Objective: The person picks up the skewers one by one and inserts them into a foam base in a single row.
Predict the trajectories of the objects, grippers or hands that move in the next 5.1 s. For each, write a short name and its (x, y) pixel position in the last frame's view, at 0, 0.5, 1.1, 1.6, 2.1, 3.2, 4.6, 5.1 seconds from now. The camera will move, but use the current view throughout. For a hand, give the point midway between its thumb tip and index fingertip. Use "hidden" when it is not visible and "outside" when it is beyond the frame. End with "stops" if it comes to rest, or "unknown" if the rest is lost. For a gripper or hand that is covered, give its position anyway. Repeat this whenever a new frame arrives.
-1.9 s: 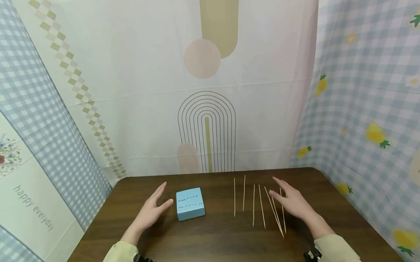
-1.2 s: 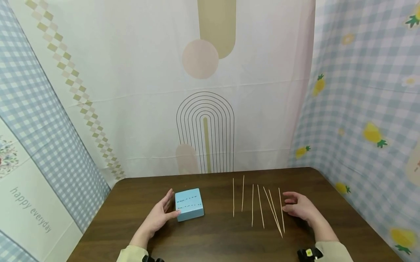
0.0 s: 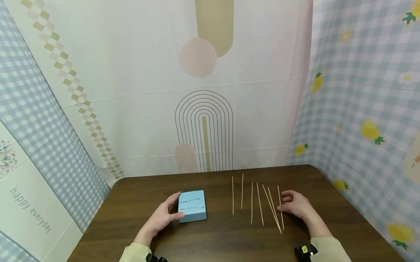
thin wooden skewer: (281, 207) (283, 208) (284, 208) (270, 192) (231, 180) (191, 187) (181, 195) (182, 195)
right hand: (281, 200) (283, 201) (285, 200) (268, 186) (231, 176) (190, 188) (181, 200) (182, 201)

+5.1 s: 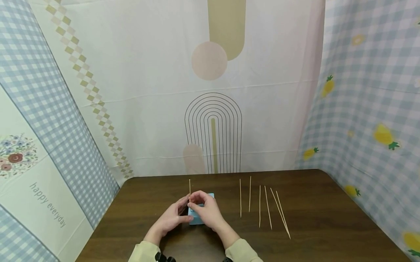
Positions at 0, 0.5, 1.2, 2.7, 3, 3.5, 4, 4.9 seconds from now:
right hand: (190, 201) (191, 201) (192, 203) (283, 205) (282, 206) (284, 207) (284, 207) (287, 204)

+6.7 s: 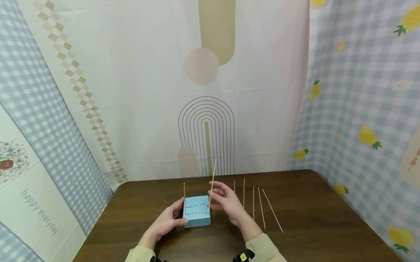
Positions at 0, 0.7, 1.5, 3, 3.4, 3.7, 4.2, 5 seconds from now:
thin wooden skewer: (213, 183) (200, 183) (195, 189) (192, 194) (190, 196) stops
right hand: (211, 188) (196, 192) (193, 196) (190, 201) (189, 204) (189, 205) stops

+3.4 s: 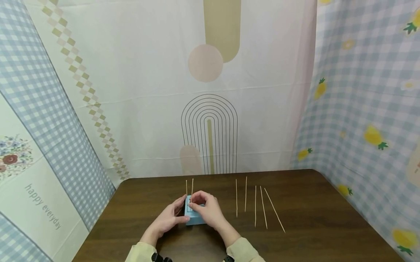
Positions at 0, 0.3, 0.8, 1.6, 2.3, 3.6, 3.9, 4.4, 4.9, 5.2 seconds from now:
right hand: (191, 202) (191, 203) (190, 204) (189, 205) (190, 204) (243, 196) (257, 197) (272, 200) (275, 205) (275, 207)

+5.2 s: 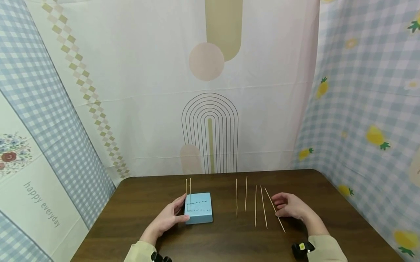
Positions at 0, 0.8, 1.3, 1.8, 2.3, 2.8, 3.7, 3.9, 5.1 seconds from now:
thin wooden skewer: (275, 210) (274, 210) (274, 209) (277, 205) (278, 203) (277, 196) (262, 185) (253, 184) (206, 180)
right hand: (276, 207) (275, 207) (276, 207) (278, 203) (278, 200) (277, 193) (261, 183) (251, 183) (204, 187)

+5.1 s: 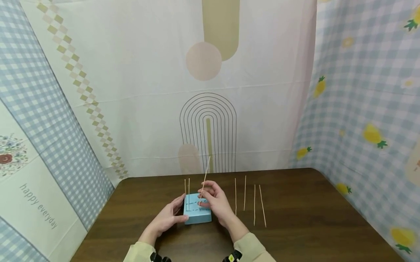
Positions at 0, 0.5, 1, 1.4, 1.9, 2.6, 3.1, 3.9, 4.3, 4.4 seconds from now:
thin wooden skewer: (205, 180) (200, 185) (198, 188) (196, 189) (195, 190) (194, 191) stops
right hand: (203, 187) (198, 191) (196, 193) (194, 195) (194, 198) (194, 199) (193, 201) stops

